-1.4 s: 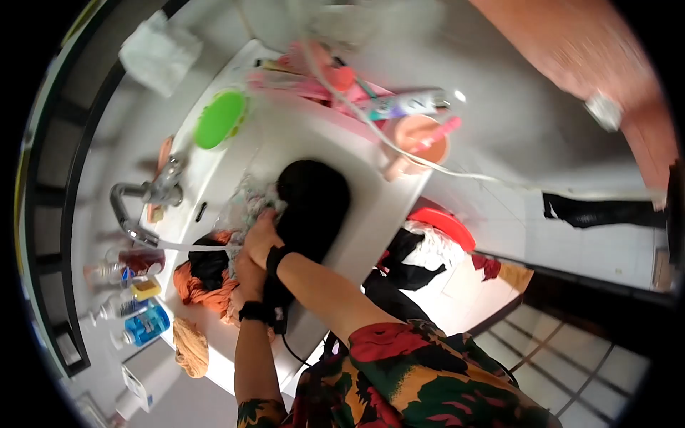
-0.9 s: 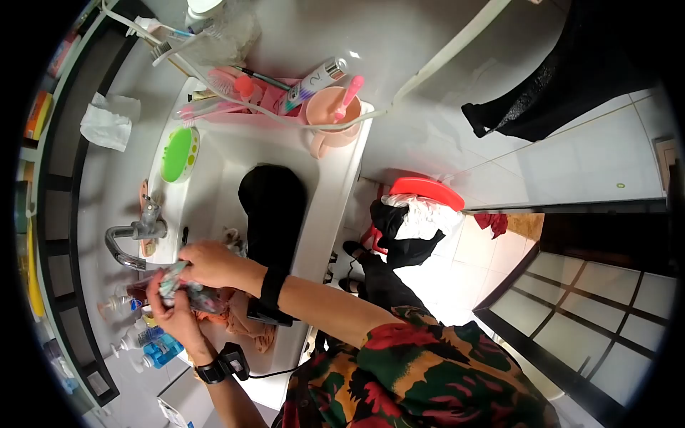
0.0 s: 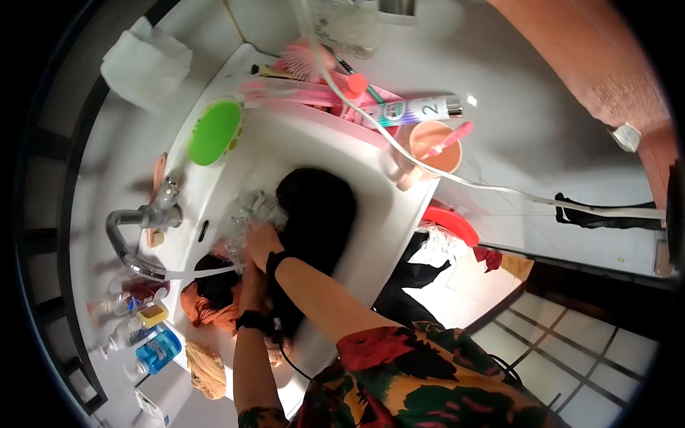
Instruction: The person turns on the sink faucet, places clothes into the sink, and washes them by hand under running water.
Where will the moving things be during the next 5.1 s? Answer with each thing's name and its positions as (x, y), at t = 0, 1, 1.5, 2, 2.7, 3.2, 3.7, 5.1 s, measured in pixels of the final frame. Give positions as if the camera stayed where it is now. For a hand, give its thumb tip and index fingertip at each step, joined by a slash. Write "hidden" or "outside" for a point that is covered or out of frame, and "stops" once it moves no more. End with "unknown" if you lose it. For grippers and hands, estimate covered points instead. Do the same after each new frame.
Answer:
pale floral garment: (253, 214) (235, 275) (251, 241) (254, 246) (223, 260) (253, 228) (250, 241) (244, 308)
left hand: (269, 261)/(265, 251) (213, 297)/(218, 300) (284, 267)/(268, 257) (268, 267)/(264, 263) (233, 300)/(221, 292) (277, 260)/(261, 244) (272, 269)/(260, 258) (214, 334)/(218, 305)
right hand: (254, 244)/(253, 239) (241, 253)/(231, 225) (271, 242)/(252, 231) (267, 235)/(251, 233) (233, 216)/(228, 215) (278, 244)/(250, 221) (277, 238)/(270, 235) (221, 270)/(217, 270)

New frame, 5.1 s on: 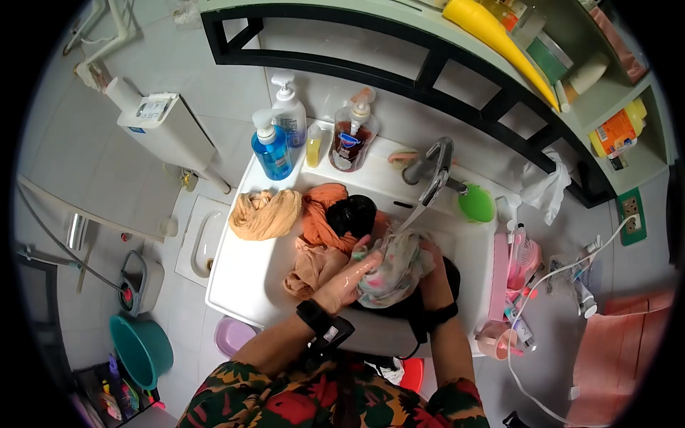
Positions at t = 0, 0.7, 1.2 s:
left hand: (376, 248)/(379, 240) (370, 254)/(379, 256) (357, 244)/(373, 251)
right hand: (416, 242)/(409, 236) (420, 250)/(412, 228) (397, 265)/(408, 245)

